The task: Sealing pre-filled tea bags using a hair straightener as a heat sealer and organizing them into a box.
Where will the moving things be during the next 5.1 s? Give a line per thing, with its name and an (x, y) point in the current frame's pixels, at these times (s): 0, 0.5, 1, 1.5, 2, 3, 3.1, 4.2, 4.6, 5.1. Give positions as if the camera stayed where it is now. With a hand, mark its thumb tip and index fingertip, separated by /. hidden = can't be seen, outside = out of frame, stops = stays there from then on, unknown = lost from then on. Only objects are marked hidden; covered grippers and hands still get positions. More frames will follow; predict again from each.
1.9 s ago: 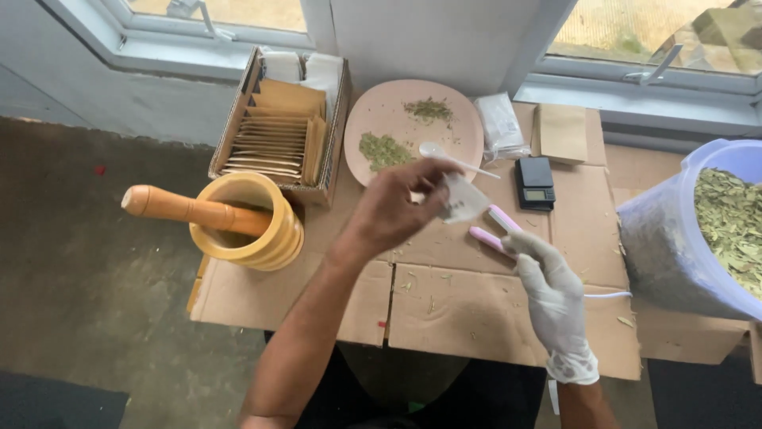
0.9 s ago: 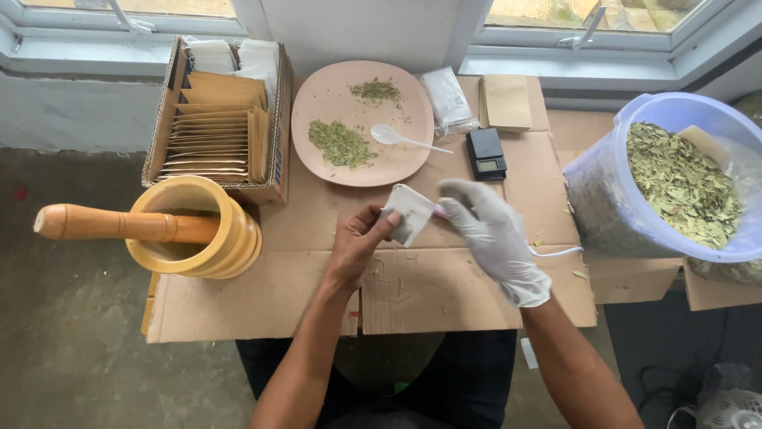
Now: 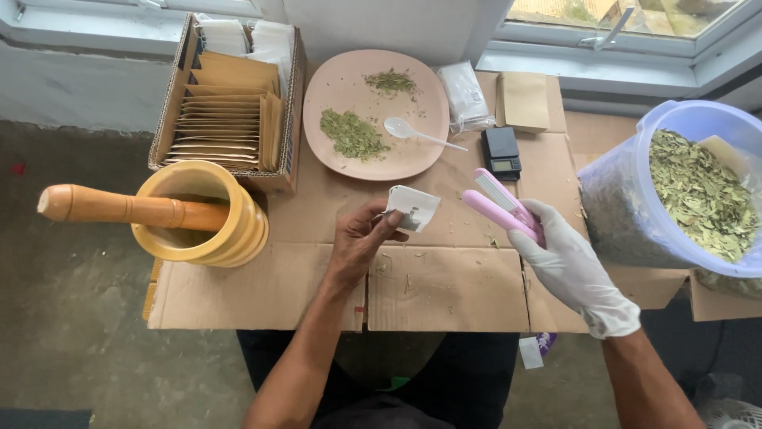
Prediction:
white filled tea bag: (412, 209) (421, 219) (420, 225) (420, 228) (418, 233) (424, 231) (423, 229) (417, 225) stops
pink hair straightener: (505, 209) (476, 232) (465, 231) (462, 228) (459, 230) (459, 229) (459, 228) (453, 219) stops
left hand: (399, 215)/(404, 206) (413, 228)/(419, 221) (415, 233)/(422, 225) (416, 234)/(424, 226) (420, 240)/(424, 229) (429, 232)/(429, 225) (430, 231)/(429, 223) (428, 222)/(428, 216) stops
right hand: (505, 235)/(517, 205) (474, 259)/(479, 220) (465, 253)/(471, 229) (465, 250)/(470, 228) (460, 249)/(465, 226) (458, 247)/(469, 226) (458, 246)/(468, 225) (453, 236)/(460, 220) stops

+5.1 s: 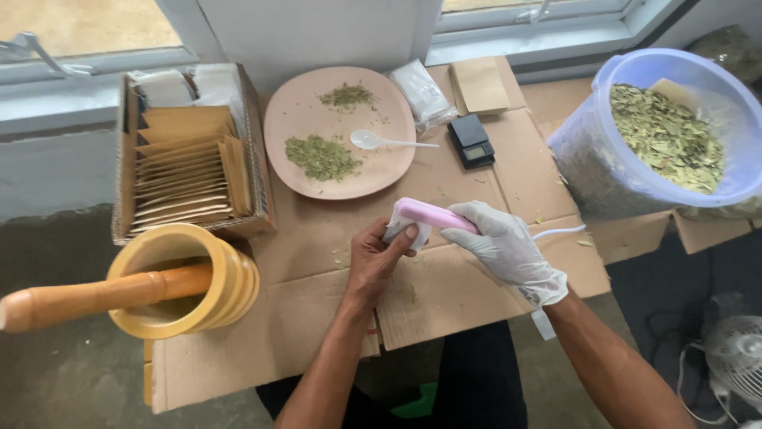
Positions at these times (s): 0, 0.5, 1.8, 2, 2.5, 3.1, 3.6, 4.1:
pink hair straightener: (442, 218) (449, 223) (446, 218) (446, 219) (448, 221) (449, 220) (461, 215) (493, 203)
right hand: (448, 234)/(448, 216) (449, 238)/(450, 217) (449, 235)/(450, 214) (448, 236)/(450, 214) (450, 238)/(450, 218) (450, 237)/(450, 218) (456, 235)/(454, 205) (490, 229)/(493, 187)

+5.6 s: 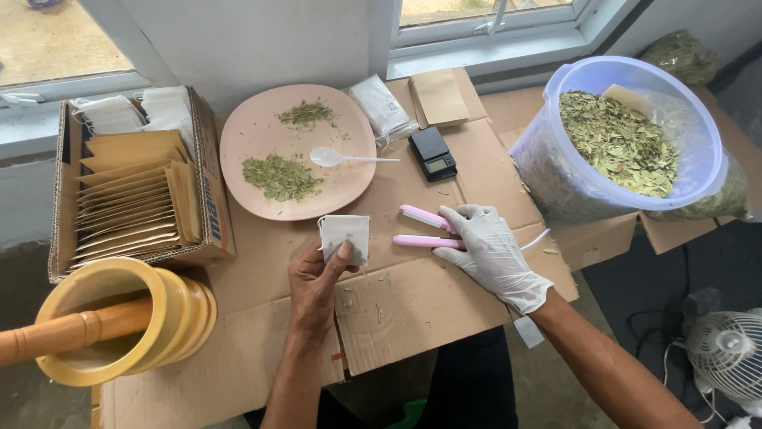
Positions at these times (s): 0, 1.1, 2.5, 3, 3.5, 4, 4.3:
right hand: (438, 256)/(440, 210) (478, 152)/(471, 142) (407, 159)/(433, 140) (403, 160)/(430, 134) (467, 105)/(456, 93) (455, 124)/(444, 108) (457, 119)/(451, 116)

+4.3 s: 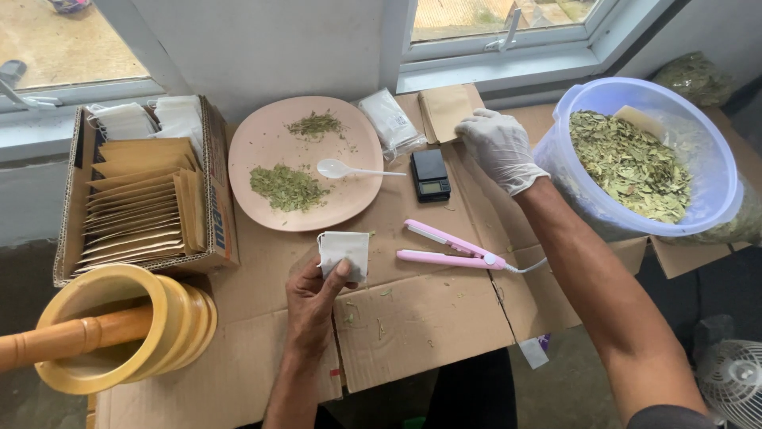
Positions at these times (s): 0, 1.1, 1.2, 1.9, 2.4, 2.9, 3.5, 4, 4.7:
white filled tea bag: (344, 255) (368, 260) (377, 263) (377, 266) (373, 270) (415, 219) (417, 250) (402, 258) hidden
brown paper envelope: (449, 112) (394, 212) (390, 227) (382, 263) (378, 284) (364, 266) (378, 274) stops
left hand: (348, 263)/(349, 257) (371, 274)/(374, 262) (378, 281)/(379, 275) (382, 282)/(382, 280) (380, 283)/(385, 276) (362, 275)/(368, 262) (357, 275)/(363, 235) (363, 276)/(383, 231) (394, 291)/(400, 235)
right hand: (465, 135)/(459, 132) (415, 182)/(401, 157) (401, 209)/(390, 182) (384, 279)/(392, 251) (374, 273)/(387, 273) (420, 224)/(411, 187) (412, 254)/(397, 252) (390, 283)/(383, 265) (381, 265)/(383, 259)

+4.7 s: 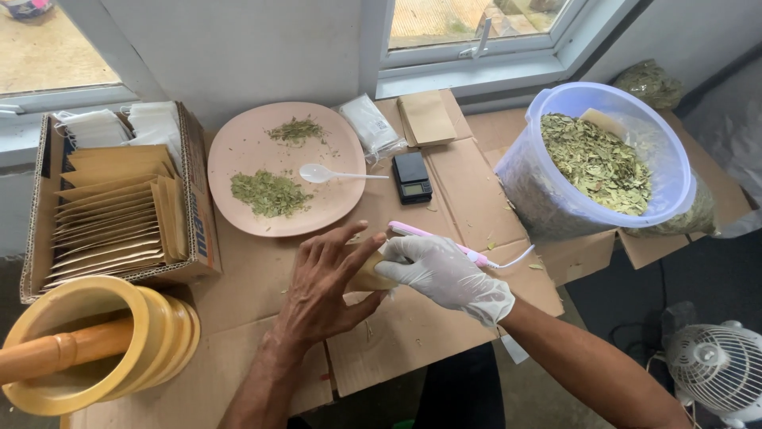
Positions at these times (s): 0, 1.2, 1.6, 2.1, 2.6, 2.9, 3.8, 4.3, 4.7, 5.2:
white filled tea bag: hidden hidden (402, 285) (404, 278) (412, 296) (418, 290) (420, 297) (428, 296) hidden hidden
brown paper envelope: (370, 274) (380, 279) (381, 278) (383, 279) (384, 283) (384, 281) (386, 284) (393, 284) (391, 278) (385, 272)
left hand: (383, 292)/(388, 235) (386, 306)/(395, 255) (377, 315)/(398, 241) (369, 294)/(386, 234) (369, 297)/(393, 239) (370, 294)/(394, 239) (375, 312)/(388, 242) (378, 315)/(390, 242) (378, 304)/(382, 238) (379, 298)/(372, 235)
right hand: (369, 266)/(371, 260) (382, 266)/(383, 255) (381, 265)/(378, 251) (388, 270)/(385, 262) (395, 278)/(394, 270) (390, 278)/(386, 258) (410, 278)/(395, 273) (427, 269)/(398, 246) (420, 259)/(390, 230) (409, 276)/(390, 226)

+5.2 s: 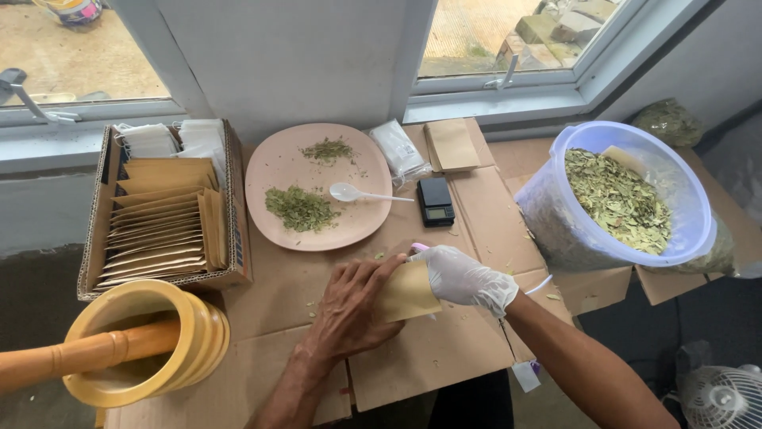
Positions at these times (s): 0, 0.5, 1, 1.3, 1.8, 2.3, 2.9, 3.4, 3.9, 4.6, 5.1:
white filled tea bag: hidden hidden (443, 242) (427, 253) (408, 243) (403, 247) (393, 250) (388, 248) (381, 259) hidden hidden
brown paper envelope: (407, 292) (404, 296) (385, 280) (385, 279) (382, 276) (372, 267) (369, 266) (371, 269) (366, 270) (377, 274) (374, 274)
left hand: (402, 318)/(401, 258) (406, 319)/(402, 262) (391, 304)/(377, 242) (392, 304)/(377, 240) (398, 300)/(370, 236) (393, 285)/(356, 233) (390, 280)/(355, 237) (392, 282)/(359, 242) (387, 276)/(360, 246) (392, 280)/(372, 250) (390, 282)/(372, 255)
right hand: (428, 297)/(412, 247) (422, 292)/(411, 266) (441, 225)/(430, 226) (432, 235)/(423, 242) (394, 250)/(393, 248) (389, 265)/(395, 224) (392, 265)/(385, 250) (391, 259)/(380, 253) (376, 282)/(371, 264) (383, 271)/(371, 263) (369, 296)/(361, 285)

